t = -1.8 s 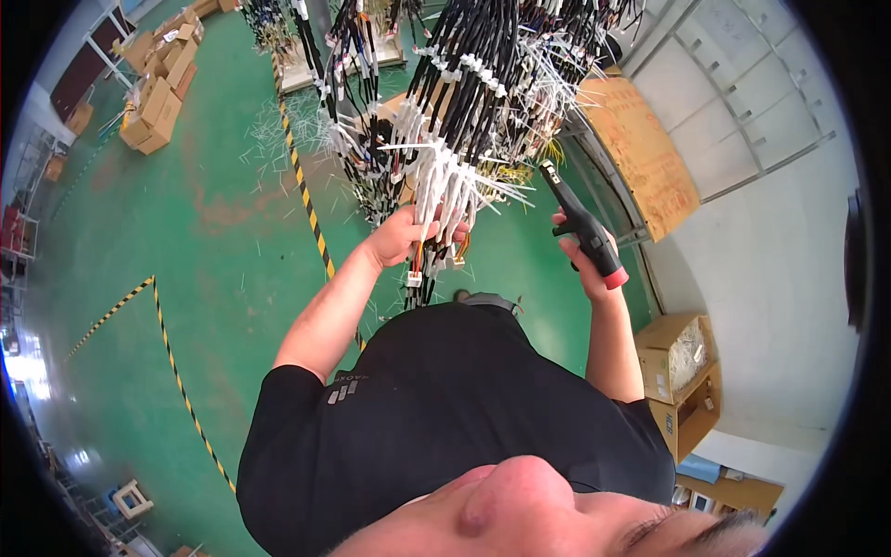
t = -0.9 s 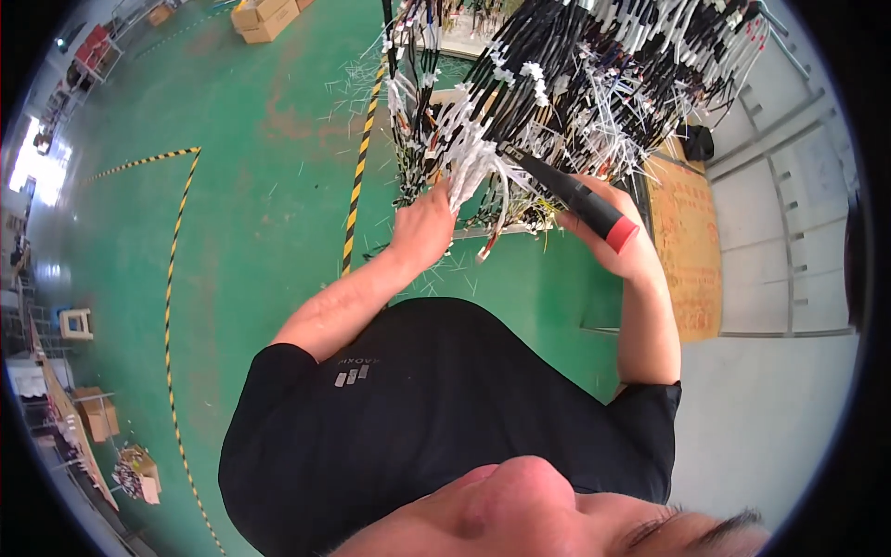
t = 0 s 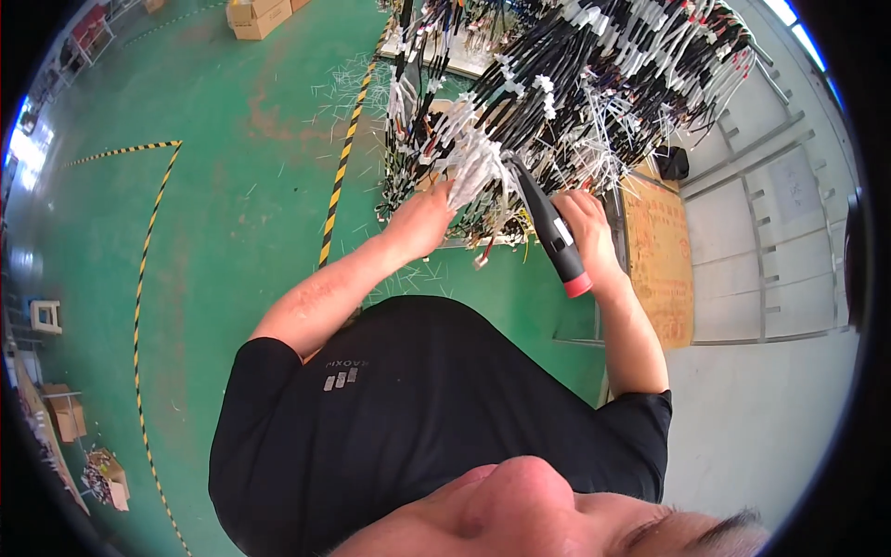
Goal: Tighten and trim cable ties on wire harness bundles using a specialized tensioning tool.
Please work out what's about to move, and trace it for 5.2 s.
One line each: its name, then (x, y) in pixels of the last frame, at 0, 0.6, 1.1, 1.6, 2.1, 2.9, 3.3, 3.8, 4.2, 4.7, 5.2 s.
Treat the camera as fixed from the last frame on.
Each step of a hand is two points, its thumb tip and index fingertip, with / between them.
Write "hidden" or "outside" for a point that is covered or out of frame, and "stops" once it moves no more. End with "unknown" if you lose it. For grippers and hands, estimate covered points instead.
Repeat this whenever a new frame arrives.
black and red cable tie gun: (550, 230) (569, 218) (563, 230) (570, 229) (561, 231) (552, 244) (534, 243) (514, 241) (537, 238) (580, 232) (561, 231)
black and white wire harness bundle: (479, 166) (469, 182) (470, 182) (467, 178) (462, 176) stops
left hand: (450, 211)/(447, 192) (447, 220)/(461, 211) (449, 220)/(462, 215) (447, 211)/(467, 214) (440, 210)/(464, 210) (450, 218)/(450, 215) stops
right hand: (551, 227)/(555, 203) (550, 238)/(547, 213) (550, 242)/(548, 209) (550, 241)/(551, 210) (541, 246)/(541, 212) (533, 259)/(537, 219) (534, 258)/(533, 210) (521, 258)/(521, 209) (527, 239)/(534, 226) (562, 237)/(567, 199) (551, 248)/(542, 210)

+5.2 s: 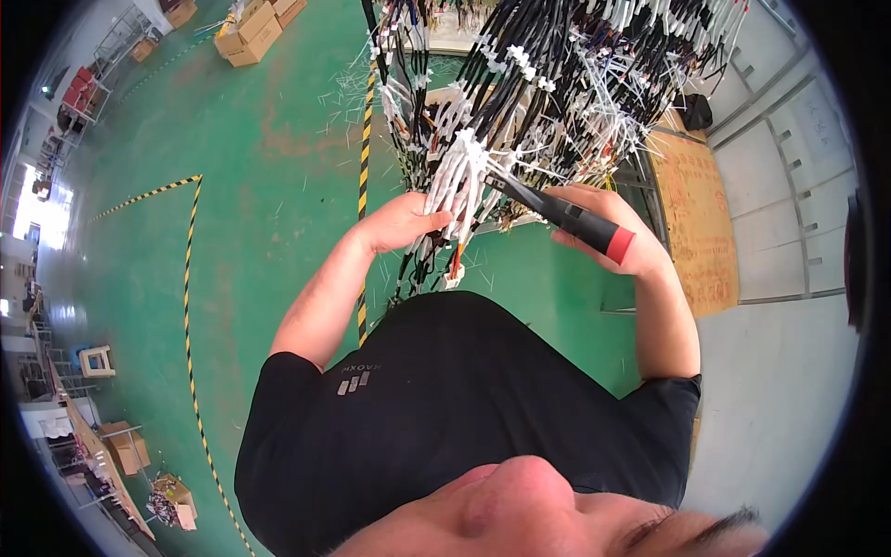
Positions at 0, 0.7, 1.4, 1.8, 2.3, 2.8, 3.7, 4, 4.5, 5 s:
black and red cable tie gun: (571, 219) (561, 226) (580, 211) (553, 199) (563, 194) (565, 202) (490, 223) (576, 178) (575, 166) (564, 144)
black and white wire harness bundle: (461, 171) (464, 169) (437, 163) (430, 162) (439, 167) (460, 170) (474, 145) (489, 161) (490, 167) (474, 154)
left hand: (451, 215)/(462, 217) (453, 217)/(462, 219) (427, 209)/(441, 207) (409, 194)/(421, 223) (432, 204)/(458, 199) (441, 195)/(465, 199) (465, 209)/(489, 192) (477, 208)/(509, 205) (496, 177)/(518, 195) (510, 244)/(537, 230)
right hand: (562, 239)/(547, 198) (547, 242)/(548, 211) (553, 219)/(553, 184) (527, 212)/(521, 177) (537, 200)/(539, 166) (553, 198)/(557, 160) (456, 261)/(444, 200) (528, 203)/(536, 152) (541, 217)/(534, 155) (536, 201)/(526, 133)

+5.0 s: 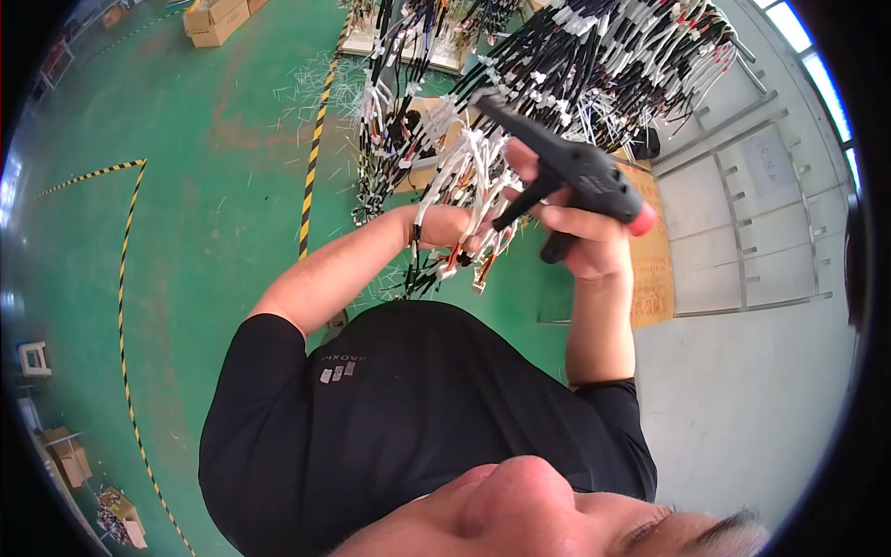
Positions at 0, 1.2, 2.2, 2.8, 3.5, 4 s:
black and red cable tie gun: (574, 170) (579, 214) (537, 251) (568, 228) (558, 215) (540, 229)
black and white wire harness bundle: (475, 167) (460, 165) (470, 165) (456, 182) (447, 182) (447, 183)
left hand: (493, 253)/(514, 241) (461, 197)/(488, 186) (480, 241)/(496, 197) (453, 192)/(477, 193) (443, 199)/(459, 198) (444, 201)/(456, 206)
right hand: (548, 215)/(538, 155) (565, 235)/(555, 194) (544, 239)/(537, 209) (543, 237)/(544, 205) (544, 227)/(534, 192) (541, 230)/(530, 194)

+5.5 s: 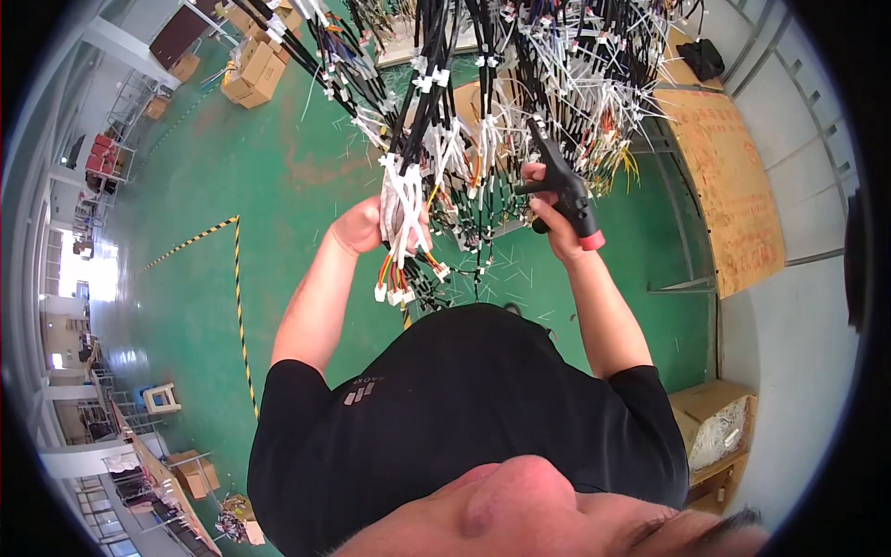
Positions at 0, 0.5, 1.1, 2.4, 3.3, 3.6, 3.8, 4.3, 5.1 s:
black and red cable tie gun: (565, 188) (517, 101) (581, 142) (618, 162) (581, 171) (495, 236) (592, 221) (570, 171) (533, 173)
black and white wire harness bundle: (402, 195) (404, 198) (403, 153) (444, 148) stops
black and white wire harness bundle: hidden hidden (517, 138) (517, 138) (518, 193) (492, 194) (480, 198) (414, 192) (391, 194)
left hand: (369, 204)/(424, 220) (408, 231)/(417, 219) (419, 168)/(388, 143) (499, 108)/(487, 104) (520, 243)/(526, 161) (514, 226)/(515, 199) (490, 224)/(502, 204) (410, 212)/(433, 205) (393, 226)/(402, 233)
right hand: (529, 205)/(534, 172) (501, 131)/(488, 100) (560, 173)/(547, 139) (596, 196)/(583, 157) (551, 209)/(540, 169) (496, 256)/(476, 222) (557, 244)/(552, 188) (547, 193)/(536, 162) (508, 201)/(496, 168)

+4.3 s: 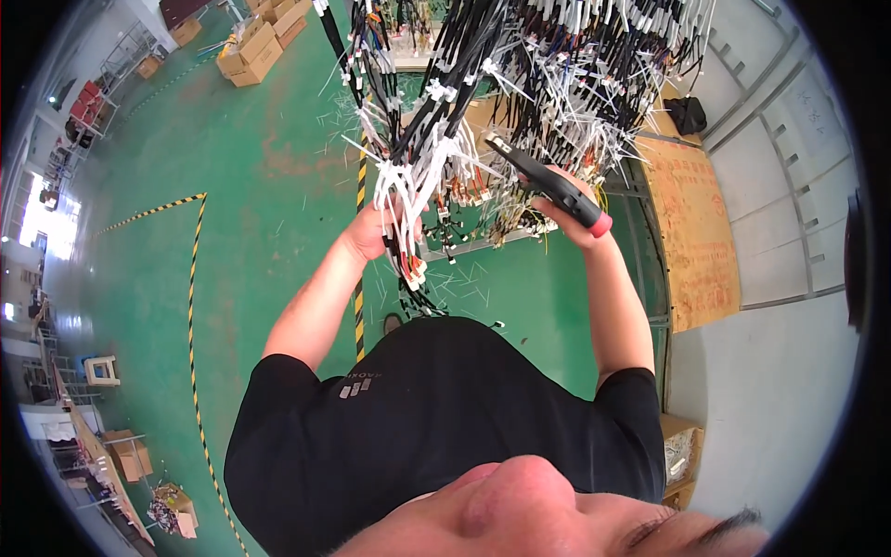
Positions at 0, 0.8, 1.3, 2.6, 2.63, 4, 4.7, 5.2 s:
black and red cable tie gun: (557, 188) (525, 184) (525, 184) (521, 197) (528, 197) (521, 203) (563, 184) (544, 116)
black and white wire harness bundle: (406, 187) (389, 182) (388, 183) (393, 180) (395, 179) (397, 184) (369, 178) (352, 168)
left hand: (402, 203)/(422, 201) (389, 212)/(394, 221) (381, 203)/(386, 227) (391, 219)/(393, 225) (391, 219)/(393, 225) (398, 217)/(407, 226) (348, 189)/(388, 185) (336, 183)/(372, 192)
right hand: (533, 205)/(527, 176) (499, 206)/(492, 175) (496, 207)/(491, 171) (497, 210)/(499, 191) (499, 209)/(497, 185) (494, 210)/(498, 194) (530, 192)/(536, 162) (517, 128)/(511, 104)

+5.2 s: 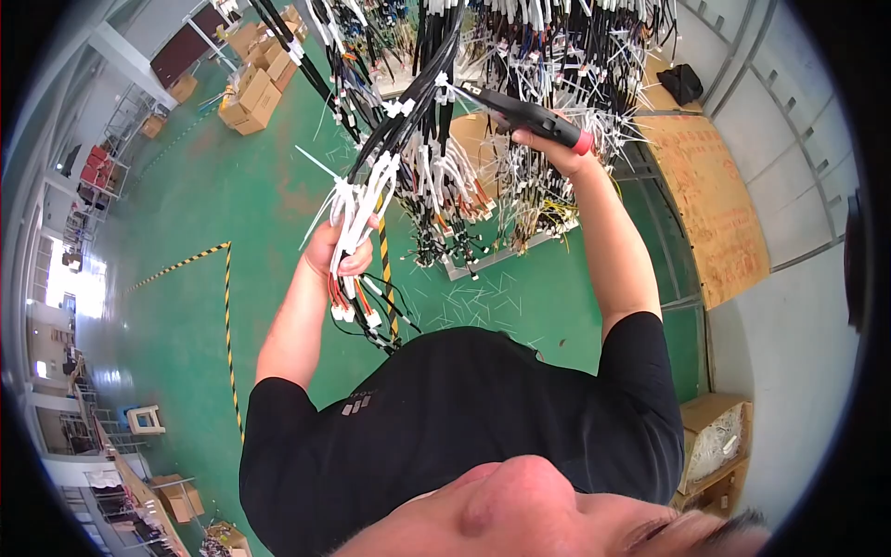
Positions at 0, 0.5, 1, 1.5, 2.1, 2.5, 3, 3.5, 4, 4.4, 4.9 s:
black and red cable tie gun: (533, 118) (538, 112) (532, 119) (509, 120) (511, 123) (532, 120) (529, 217) (493, 291) (541, 313) (565, 275) (545, 278)
black and white wire harness bundle: (356, 203) (362, 206) (360, 208) (362, 210) (364, 210) (372, 210) (400, 223) (441, 226) (455, 225) (462, 226) (450, 227)
left hand: (344, 219)/(379, 223) (358, 226)/(382, 232) (353, 228)/(378, 235) (356, 231)/(371, 241) (361, 230)/(374, 244) (370, 235)/(385, 244) (395, 240)/(424, 226) (447, 253)/(453, 224) (456, 250)/(461, 218) (458, 254)/(454, 211) (458, 257)/(423, 198)
right hand: (509, 137)/(499, 114) (510, 135)/(508, 125) (504, 138)/(492, 107) (487, 140)/(468, 110) (486, 142)/(466, 111) (500, 140)/(495, 133) (531, 213)/(527, 182) (512, 278)/(497, 250) (535, 302)/(538, 276) (541, 295)/(539, 258) (518, 298)/(516, 255)

